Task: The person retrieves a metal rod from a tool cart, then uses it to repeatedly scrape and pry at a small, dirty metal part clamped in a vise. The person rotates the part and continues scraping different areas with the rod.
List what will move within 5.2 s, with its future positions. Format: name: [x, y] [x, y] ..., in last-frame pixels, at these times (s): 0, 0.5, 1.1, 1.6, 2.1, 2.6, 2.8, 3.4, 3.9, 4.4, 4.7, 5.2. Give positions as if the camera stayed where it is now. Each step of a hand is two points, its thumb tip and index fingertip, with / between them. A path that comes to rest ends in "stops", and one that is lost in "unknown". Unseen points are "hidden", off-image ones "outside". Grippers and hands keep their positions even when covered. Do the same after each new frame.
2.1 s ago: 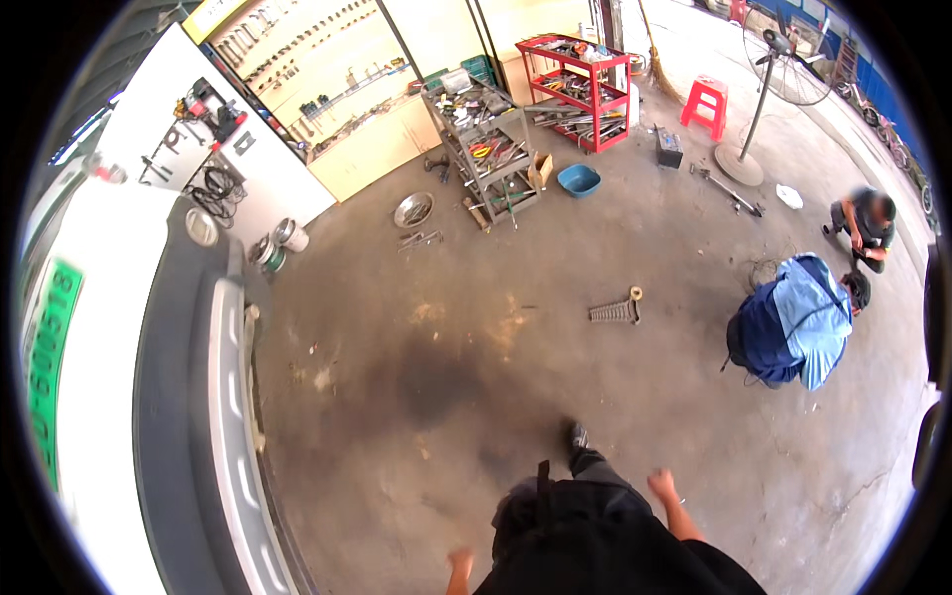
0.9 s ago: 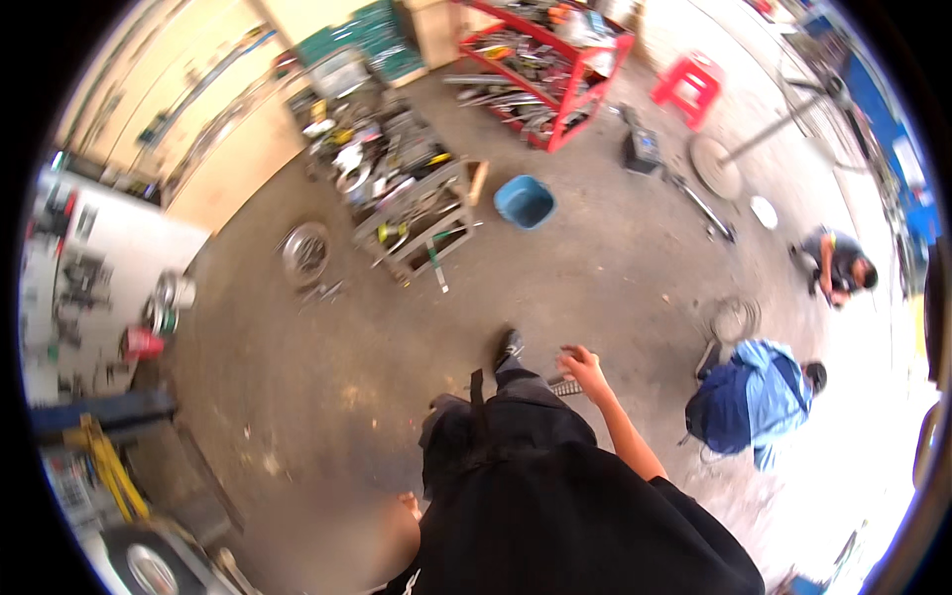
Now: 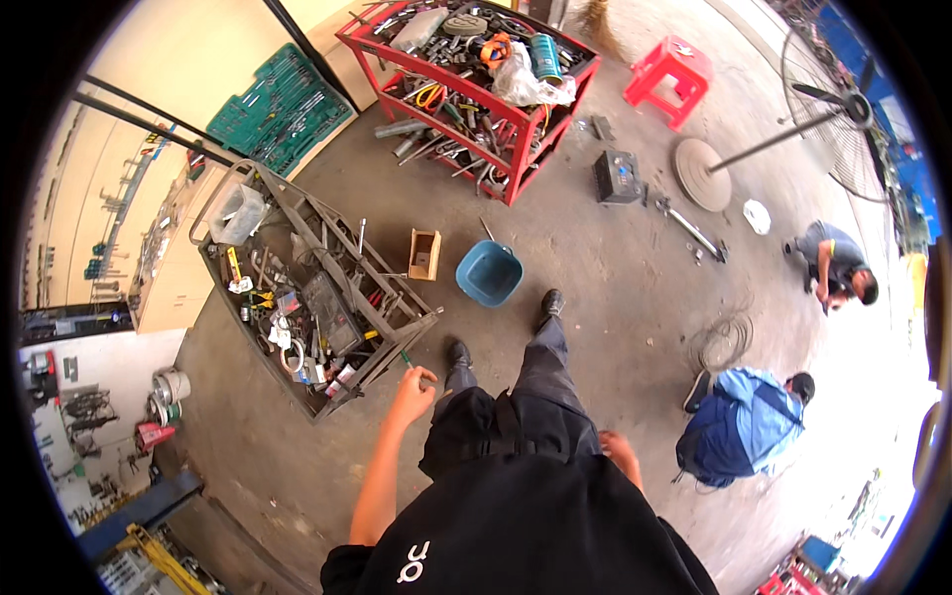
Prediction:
long L-shaped metal hex key: [486, 229] [486, 229] [486, 229] [499, 231] [468, 238] [389, 329] [437, 429] outside outside outside outside outside
left hand: [429, 390]/[432, 379] [407, 331]/[407, 325] [428, 373]/[421, 359] [409, 401]/[404, 392] [432, 356]/[428, 348] [416, 326]/[408, 320] [436, 448]/[425, 429] outside outside outside outside outside
right hand: [606, 437]/[605, 433] [628, 281]/[629, 285] [560, 268]/[566, 268] [509, 240]/[518, 232] [494, 252]/[488, 248] [446, 305]/[436, 313] [483, 385]/[471, 396] outside outside outside outside outside

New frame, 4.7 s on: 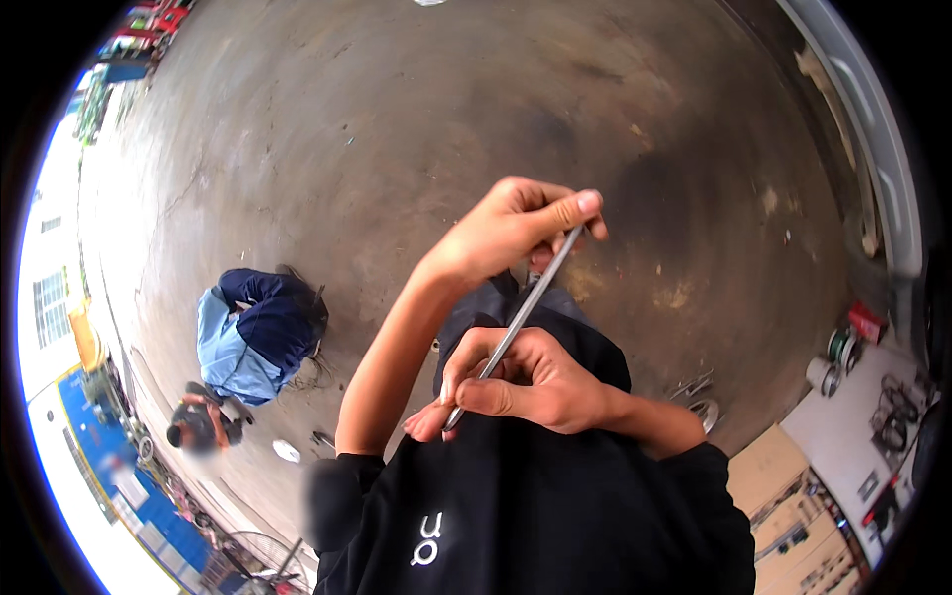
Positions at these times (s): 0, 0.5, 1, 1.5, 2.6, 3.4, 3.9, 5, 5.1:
long L-shaped metal hex key: [519, 320] [423, 28] outside outside hidden hidden hidden hidden hidden
left hand: [598, 196]/[591, 237] [493, 127]/[493, 159] [383, 25]/[380, 37] [268, 2]/[276, 5] [256, 6]/[258, 10] unknown
right hand: [470, 383]/[452, 401] [438, 27]/[390, 4] outside outside unknown

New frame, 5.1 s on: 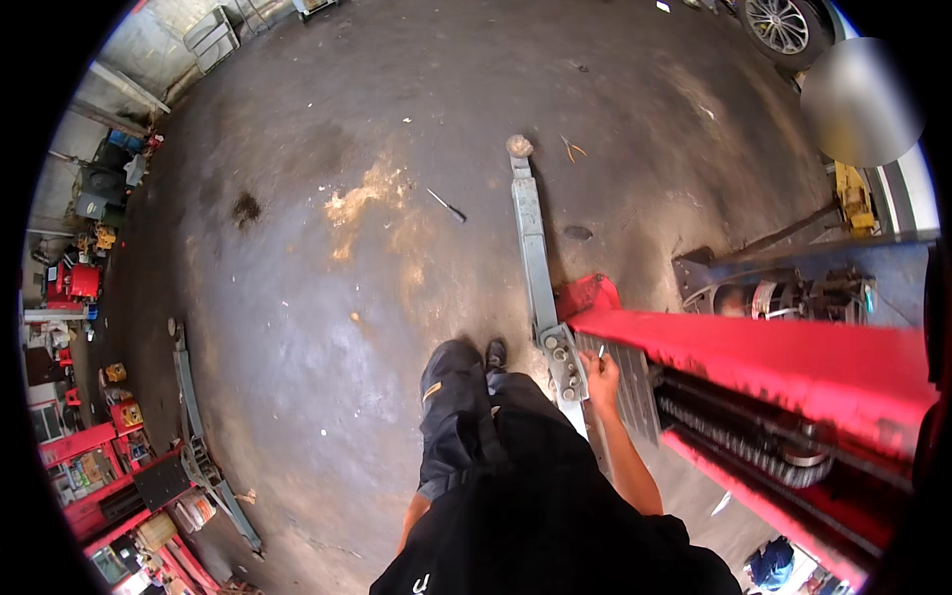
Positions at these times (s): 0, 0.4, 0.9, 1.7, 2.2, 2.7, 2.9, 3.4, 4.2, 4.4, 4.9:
long L-shaped metal hex key: [601, 356] [573, 225] [573, 137] [543, 145] [542, 142] [536, 135] [531, 131] [527, 132] [530, 118] [546, 125] [549, 164]
left hand: [428, 487]/[428, 484] [392, 363]/[388, 360] [442, 173]/[443, 174] [514, 143]/[509, 143] [514, 141]/[509, 144] [514, 140]/[509, 143] [514, 140]/[510, 143] [515, 140]/[509, 143] [516, 142]/[509, 144] [515, 144]/[509, 145] [509, 147]/[504, 148]
right hand: [586, 354]/[580, 353] [598, 237]/[594, 236] [569, 134]/[566, 138] [555, 144]/[549, 146] [548, 141]/[549, 143] [539, 134]/[541, 135] [534, 128]/[537, 129] [530, 133]/[529, 130] [535, 115]/[537, 116] [557, 120]/[557, 123] [538, 153]/[541, 159]

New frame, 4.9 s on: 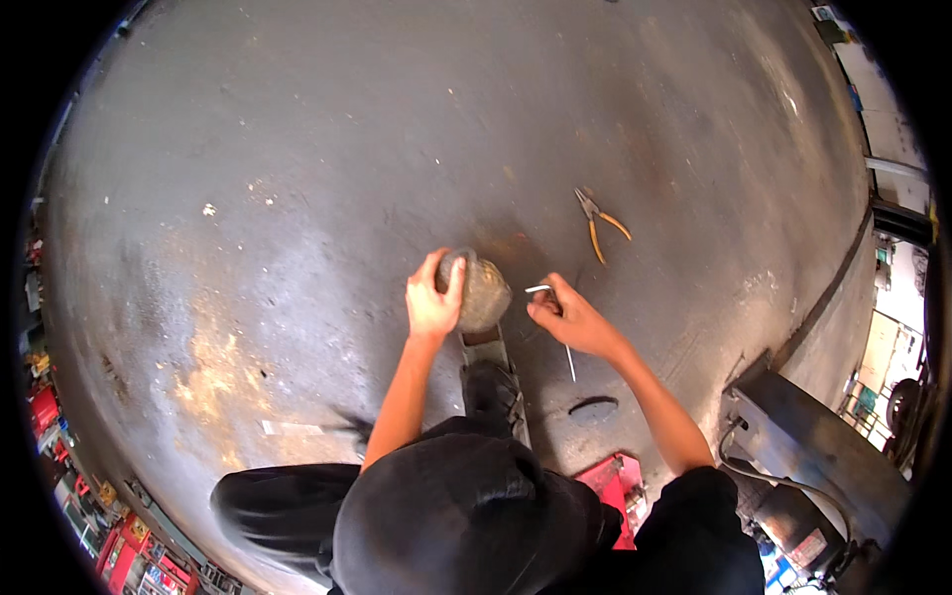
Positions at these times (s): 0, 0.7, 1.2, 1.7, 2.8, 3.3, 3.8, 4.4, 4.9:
long L-shaped metal hex key: [562, 327] [542, 290] [564, 274] [565, 279] [561, 288] [556, 288] [561, 285] [561, 285] [553, 276]
left hand: [460, 261]/[447, 253] [474, 258]/[462, 250] [476, 258]/[465, 250] [478, 259]/[464, 250] [473, 256]/[463, 249] [471, 256]/[462, 249] [513, 229]/[494, 232] [511, 243]/[504, 260] [510, 232]/[503, 249]
right hand: [535, 293]/[541, 298] [513, 278]/[519, 274] [528, 283]/[523, 275] [527, 282]/[522, 275] [506, 282]/[520, 279] [516, 290]/[540, 289] [558, 288]/[574, 290] [555, 291]/[571, 289] [556, 280]/[569, 282]

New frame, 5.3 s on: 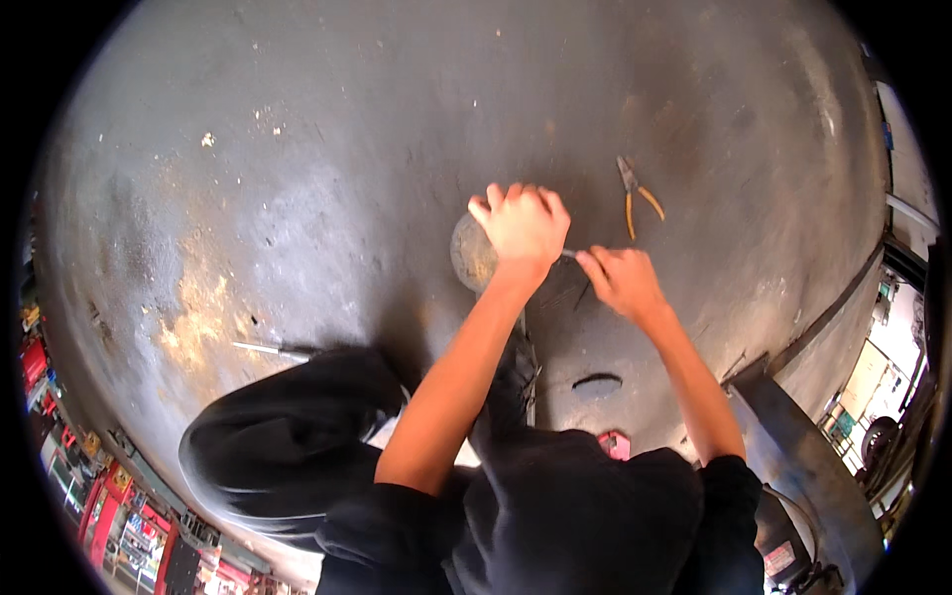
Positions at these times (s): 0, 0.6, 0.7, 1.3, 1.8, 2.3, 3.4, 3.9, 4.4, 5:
long L-shaped metal hex key: [586, 257] [586, 249] [579, 245] [576, 250] [578, 254] [576, 258] [581, 239] [576, 232] [579, 217] [585, 219]
left hand: [543, 189]/[536, 204] [541, 189]/[536, 201] [520, 172]/[517, 183] [493, 178]/[487, 202] [490, 175]/[485, 207] [490, 177]/[485, 207] [487, 177]/[474, 189] [469, 189]/[469, 211] [461, 197]/[472, 219] [460, 203]/[477, 231]
right hand: [579, 253]/[600, 263] [581, 256]/[606, 256] [578, 254]/[606, 261] [576, 254]/[603, 271] [575, 258]/[602, 281] [574, 254]/[604, 280] [636, 228]/[629, 246] [646, 202]/[642, 235] [639, 160]/[644, 196] [643, 151]/[650, 190]

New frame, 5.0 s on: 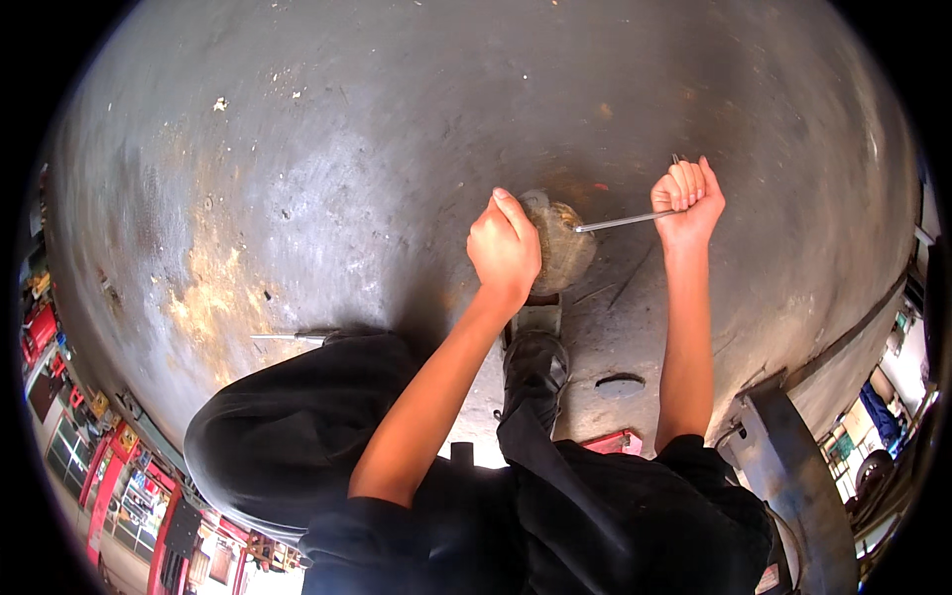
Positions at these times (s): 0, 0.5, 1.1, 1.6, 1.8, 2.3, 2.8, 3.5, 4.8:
long L-shaped metal hex key: [632, 219] [631, 217] [635, 226] [642, 233] [644, 240] [619, 246] [580, 231] [592, 213] [590, 216]
left hand: [500, 190]/[515, 221] [500, 186]/[511, 216] [506, 180]/[516, 201] [514, 180]/[522, 203] [516, 176]/[523, 201] [522, 176]/[524, 200] [462, 157]/[456, 173] [555, 192]/[543, 177] [550, 191]/[543, 180]
right hand: [701, 156]/[704, 199] [700, 156]/[701, 197] [677, 220]/[675, 228] [583, 232]/[607, 246] [586, 226]/[609, 243] [582, 226]/[605, 243] [587, 241]/[611, 245] [571, 213]/[586, 220] [609, 207]/[591, 235]

